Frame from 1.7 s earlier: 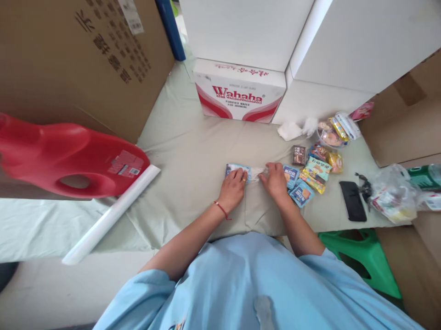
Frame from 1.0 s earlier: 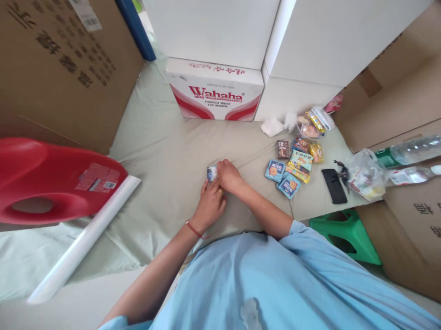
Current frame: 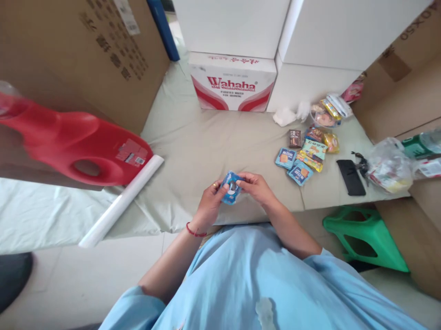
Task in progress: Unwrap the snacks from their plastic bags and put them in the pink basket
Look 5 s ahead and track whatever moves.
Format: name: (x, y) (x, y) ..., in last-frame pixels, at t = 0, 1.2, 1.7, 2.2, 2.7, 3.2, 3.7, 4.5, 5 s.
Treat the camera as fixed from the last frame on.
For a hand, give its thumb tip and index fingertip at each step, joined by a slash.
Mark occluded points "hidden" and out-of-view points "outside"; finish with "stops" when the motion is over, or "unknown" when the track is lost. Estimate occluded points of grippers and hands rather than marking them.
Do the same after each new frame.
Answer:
blue snack packet with white figure: (232, 187) (322, 167) (324, 167) stops
clear plastic wrap sheet: hidden hidden hidden hidden hidden hidden hidden (247, 184) (252, 191)
left hand: (227, 183)/(228, 182) (196, 207)/(196, 191) (195, 207)/(193, 190) (192, 207)/(194, 194) (190, 194)/(196, 190) (241, 170)/(252, 171) (223, 194)/(226, 197) (248, 187)/(245, 183) (249, 193)/(245, 192)
right hand: (236, 182)/(233, 179) (331, 153)/(330, 146) (281, 118)/(305, 105) (272, 120)/(283, 113) (268, 123)/(269, 127) (240, 138)/(237, 137) unknown

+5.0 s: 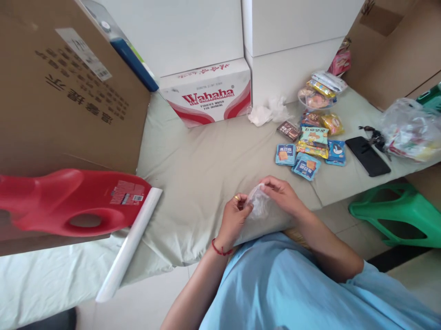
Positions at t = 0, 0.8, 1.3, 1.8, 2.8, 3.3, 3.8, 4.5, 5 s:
clear plastic wrap sheet: (258, 201) (256, 191) (246, 198) (242, 185) (249, 184) (248, 176) (238, 165) (236, 177) (239, 178)
left hand: (255, 204)/(251, 203) (249, 202)/(251, 203) (235, 201)/(240, 200) (217, 200)/(220, 199) (227, 208)/(223, 209) (234, 189)/(224, 181) (218, 172)/(227, 181) (198, 173)/(205, 181) (180, 171)/(182, 178)
right hand: (260, 188)/(259, 191) (268, 175)/(266, 178) (256, 188)/(257, 187) (257, 183)/(261, 185) (266, 162)/(273, 167) (259, 151)/(266, 155) (258, 144)/(261, 144) (250, 159)/(256, 164) (252, 160)/(258, 164)

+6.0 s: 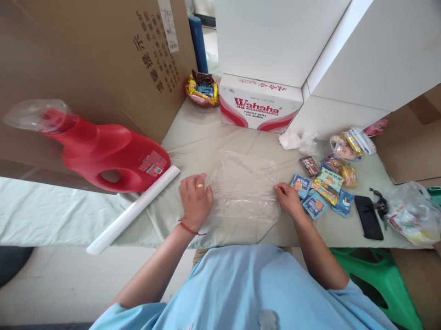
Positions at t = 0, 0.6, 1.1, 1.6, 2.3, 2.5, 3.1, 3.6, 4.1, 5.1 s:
pink plastic basket: (203, 95) (203, 95) (203, 95) (205, 94) (253, 120) (266, 123) (224, 155) (230, 154) (255, 173) (296, 157)
bunch of blue, green and brown snack packets: (203, 85) (203, 85) (203, 85) (204, 88) (254, 128) (255, 138) (262, 138) stops
left hand: (211, 186)/(210, 176) (229, 193)/(230, 179) (211, 138)/(210, 135) (213, 110)/(211, 113) (221, 127)/(222, 133) (233, 131)/(239, 128) (203, 168)/(212, 161) (211, 172)/(215, 161) (239, 189)/(241, 180) (233, 196)/(232, 180)
right hand: (274, 186)/(275, 192) (258, 186)/(254, 181) (220, 213)/(215, 198) (220, 211)/(215, 197) (221, 211)/(216, 198) (221, 210)/(216, 198) (217, 213)/(216, 201) (252, 193)/(260, 180) (297, 212)/(292, 208) (308, 180)/(302, 172)

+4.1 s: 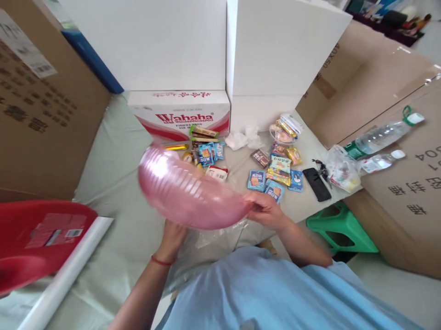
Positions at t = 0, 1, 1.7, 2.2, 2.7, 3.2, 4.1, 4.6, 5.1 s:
clear plastic wrap sheet: (217, 237) (217, 237) (217, 237) (217, 237) (217, 237) (217, 237) (192, 236) (197, 220) (202, 219)
pink plastic basket: (193, 192) (244, 155) stops
red and white snack packet: (217, 173) (217, 173) (222, 184) (203, 212) (206, 211) (213, 201) (203, 221) stops
colorful yellow snack bar: hidden (184, 190) (184, 190) (184, 190) (190, 171) (186, 183) stops
left hand: (195, 210)/(196, 199) (192, 219)/(187, 202) (190, 230)/(186, 213) (190, 230)/(186, 213) (188, 229)/(183, 214) (189, 229)/(183, 214) (171, 268)/(178, 262) (164, 221)/(169, 223) (187, 244)/(195, 231)
right hand: (242, 216)/(241, 212) (261, 173)/(254, 167) (227, 192)/(221, 178) (198, 209)/(188, 197) (195, 170)/(192, 159) (218, 206)/(210, 194) (242, 238)/(236, 240) (234, 196)/(231, 193) (208, 195)/(196, 199)

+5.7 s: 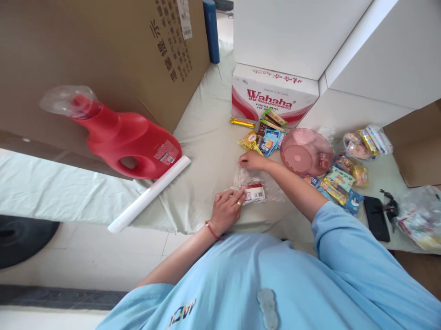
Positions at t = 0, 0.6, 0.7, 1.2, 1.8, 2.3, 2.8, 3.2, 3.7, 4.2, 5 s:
clear plastic wrap sheet: (255, 185) (254, 186) (254, 186) (248, 184) (243, 182) (249, 185) (245, 189) (247, 185) (244, 193) (249, 193) (258, 191)
red and white snack packet: (254, 193) (253, 193) (253, 193) (249, 191) (245, 190) (244, 193) (247, 194) (249, 193) (245, 193) (244, 194) (249, 189)
left hand: (238, 203)/(248, 194) (234, 201)/(244, 190) (235, 201)/(244, 190) (233, 188)/(236, 177) (226, 189)/(225, 178) (204, 199)/(205, 199) (239, 200)/(244, 193) (242, 198)/(246, 191) (238, 203)/(240, 204) (229, 191)/(226, 189) (253, 203)/(257, 189)
right hand: (240, 164)/(240, 168) (244, 172)/(235, 174) (237, 173)/(233, 175) (226, 158)/(220, 156) (241, 193)/(237, 189) (241, 195)/(236, 189) (246, 188)/(243, 187) (243, 171)/(242, 159) (249, 198)/(238, 196) (248, 204)/(237, 202) (270, 193)/(270, 190)

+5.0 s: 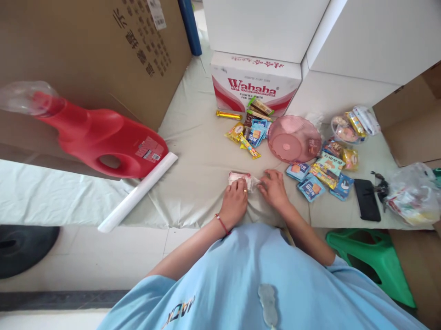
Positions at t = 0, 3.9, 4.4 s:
red and white snack packet: (239, 181) (276, 145) (276, 145)
brown snack packet: (313, 147) (287, 144) (290, 144)
left hand: (243, 194)/(247, 180) (211, 205)/(215, 200) (212, 204)/(215, 200)
right hand: (260, 183)/(260, 180) (295, 133)/(294, 133) (336, 147)/(334, 152)

